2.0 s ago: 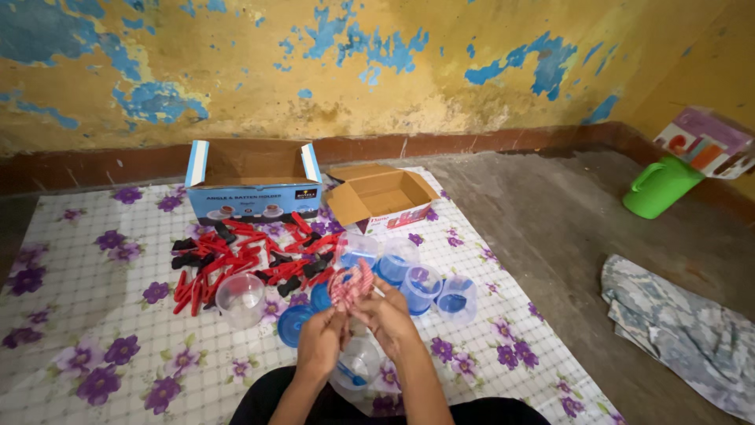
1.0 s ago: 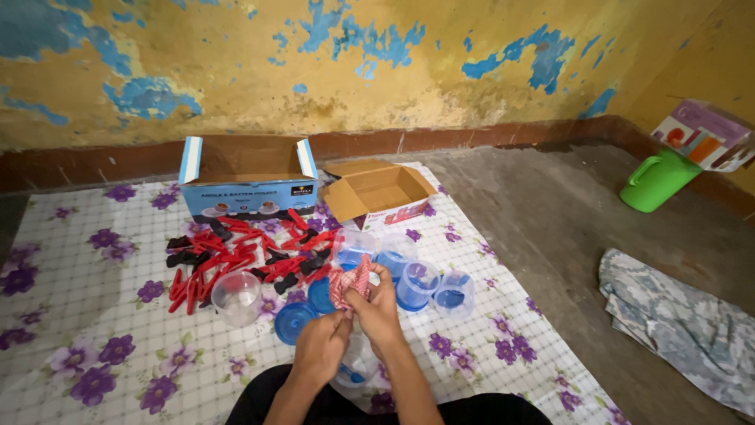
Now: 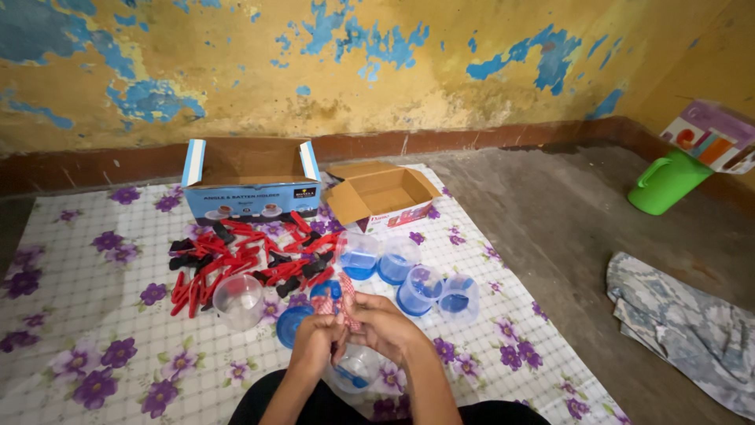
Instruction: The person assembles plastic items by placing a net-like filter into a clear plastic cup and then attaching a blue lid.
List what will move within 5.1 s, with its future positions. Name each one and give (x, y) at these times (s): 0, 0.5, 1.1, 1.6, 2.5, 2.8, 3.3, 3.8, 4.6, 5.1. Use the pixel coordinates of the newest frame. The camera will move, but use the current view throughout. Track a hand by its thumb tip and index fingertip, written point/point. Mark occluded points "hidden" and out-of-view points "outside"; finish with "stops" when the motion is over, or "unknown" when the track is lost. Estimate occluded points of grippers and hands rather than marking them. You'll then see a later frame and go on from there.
red-and-white checked cloth: (337, 307) (373, 289) (358, 306) (355, 315) (350, 314) (349, 314) (350, 306) (372, 311) stops
small blue plastic scoop: (335, 289) (317, 316) hidden hidden hidden hidden hidden hidden (252, 301) (249, 298)
left hand: (342, 315)/(339, 345) (344, 300)/(335, 305) (335, 302)/(323, 294) (344, 305)/(340, 301) (340, 304)/(335, 301) (341, 299)/(341, 302) (330, 299)/(323, 300) (294, 289)/(295, 284) (270, 287)/(258, 289) (246, 286)/(229, 286)
right hand: (346, 305)/(337, 304) (366, 302)/(379, 287) (351, 315)/(352, 299) (355, 321)/(354, 313) (352, 315)/(354, 294) (352, 313)/(355, 293) (355, 310)/(353, 288) (380, 298)/(373, 299) (362, 285)/(359, 279) (369, 289)/(362, 290)

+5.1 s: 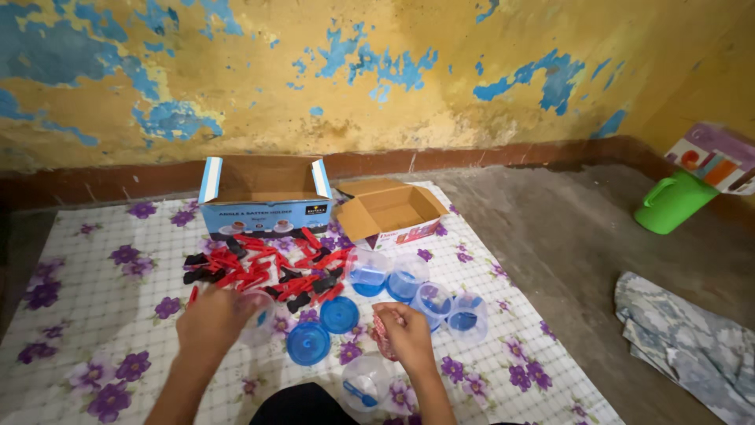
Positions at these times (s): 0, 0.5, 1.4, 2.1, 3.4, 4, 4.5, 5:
red-and-white checked cloth: (383, 335) (390, 334) (389, 334) (388, 330) (364, 317) (348, 317) (393, 301) (383, 298)
small blue plastic scoop: (262, 318) hidden hidden (275, 323) (279, 328) stops
clear plastic cup: (255, 316) (283, 321) (249, 312) (267, 320) (271, 326) stops
round blue lid: (308, 344) (308, 344) (308, 344) (308, 344) (354, 310) (360, 298) (379, 319) (378, 314)
left hand: (259, 305)/(243, 304) (321, 344)/(318, 332) (256, 327)/(242, 318) (271, 345)/(266, 318) (337, 299)/(363, 301) (327, 297)/(352, 302) (352, 307)/(370, 308) (368, 301)/(368, 294)
right hand: (380, 309)/(373, 310) (395, 306)/(386, 316) (392, 311)/(382, 315) (391, 303)/(382, 313) (363, 335)/(360, 306) (348, 330)/(341, 309) (389, 302)/(395, 296) (388, 306)/(381, 296)

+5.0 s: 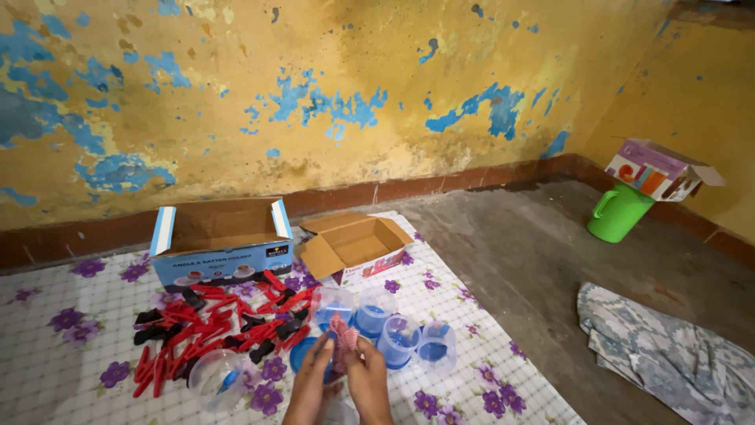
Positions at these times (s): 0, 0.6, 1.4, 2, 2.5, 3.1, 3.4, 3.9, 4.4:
red-and-white checked cloth: (343, 340) (318, 379) (322, 365) (319, 346) (357, 347) (324, 355) (296, 387) (346, 355) (357, 336)
round blue lid: (329, 360) (315, 353) (315, 360) (316, 366) (308, 367) (304, 363) (307, 359) (332, 366) (334, 358)
left hand: (328, 345)/(330, 336) (294, 342)/(317, 348) (292, 327)/(319, 333) (303, 347)/(321, 355) (310, 346)/(324, 352) (285, 359)/(319, 343) (292, 355)/(320, 353) (324, 341)/(348, 341) (345, 349)/(345, 335)
right hand: (349, 348)/(341, 338) (325, 387)/(317, 366) (323, 377)/(319, 354) (316, 359)/(317, 342) (365, 354)/(358, 334) (326, 368)/(326, 346) (314, 406)/(301, 377) (349, 364)/(353, 346) (353, 357)/(345, 352)

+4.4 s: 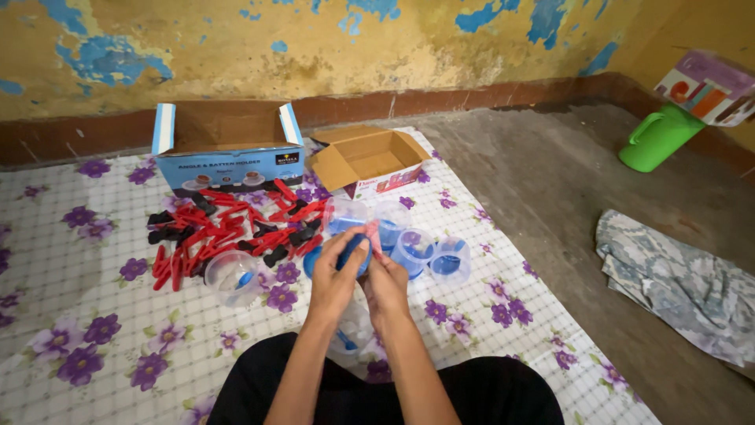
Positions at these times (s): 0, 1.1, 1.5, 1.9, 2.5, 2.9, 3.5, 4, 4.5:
red-and-white checked cloth: (374, 237) (356, 266) (328, 263) (349, 254) (342, 267) (384, 263) (355, 249) (349, 274) (345, 259)
round blue lid: (353, 254) (342, 278) (338, 280) (339, 265) (338, 284) (362, 273) (343, 270) (343, 260) (343, 287)
left hand: (365, 245)/(365, 233) (340, 240)/(350, 248) (309, 247)/(335, 249) (320, 243)/(344, 239) (318, 249)/(342, 251) (347, 255)/(365, 246) (328, 241)/(354, 239) (328, 242)/(351, 258) (332, 250)/(358, 258)
right hand: (370, 256)/(362, 251) (351, 272)/(353, 252) (326, 274)/(332, 246) (361, 266)/(350, 246) (344, 277)/(335, 257) (373, 255)/(377, 257) (351, 248)/(375, 239) (336, 284)/(351, 269) (349, 269)/(355, 258)

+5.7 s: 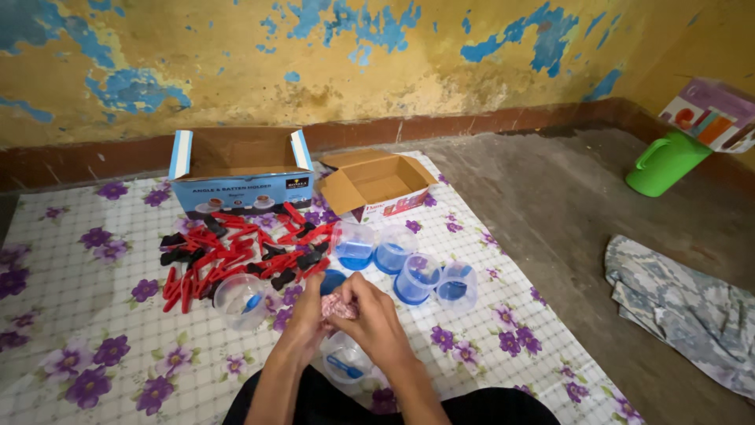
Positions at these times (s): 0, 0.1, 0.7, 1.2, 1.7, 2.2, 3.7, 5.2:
red-and-white checked cloth: (337, 307) (339, 304) (376, 309) (371, 278) (333, 304) (367, 280) (336, 303) (333, 285)
round blue lid: hidden hidden (369, 299) (350, 279) (347, 284) (344, 290) (335, 286) (331, 317)
left hand: (323, 272)/(346, 292) (322, 270)/(350, 288) (365, 283)/(380, 274) (332, 271)/(349, 254) (321, 263)/(354, 300) (334, 268)/(365, 262) (332, 273)/(351, 296) (305, 276)/(326, 285)
right hand: (328, 315)/(351, 299) (328, 311)/(353, 295) (383, 284)/(378, 286) (361, 278)/(378, 270) (330, 312)/(343, 292) (365, 279)/(388, 276) (333, 310)/(336, 275) (337, 296)/(342, 250)

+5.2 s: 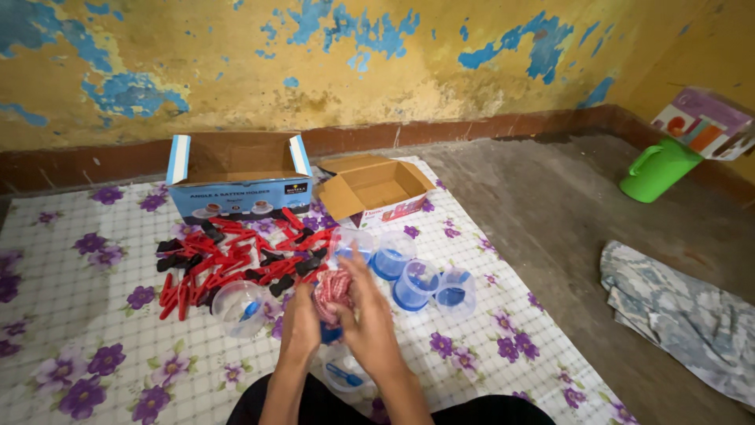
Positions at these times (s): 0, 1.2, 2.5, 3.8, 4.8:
red-and-white checked cloth: (333, 293) (350, 284) (363, 279) (360, 283) (336, 300)
round blue lid: (329, 325) (340, 291) (345, 294) (342, 308) (337, 284)
left hand: (303, 284)/(324, 292) (331, 284)/(335, 305) (337, 292)/(336, 283) (353, 310)/(337, 293) (332, 297)/(327, 280)
right hand: (336, 305)/(342, 258) (351, 289)/(348, 279) (364, 283)/(368, 264) (360, 293)/(363, 266) (332, 308)/(316, 306)

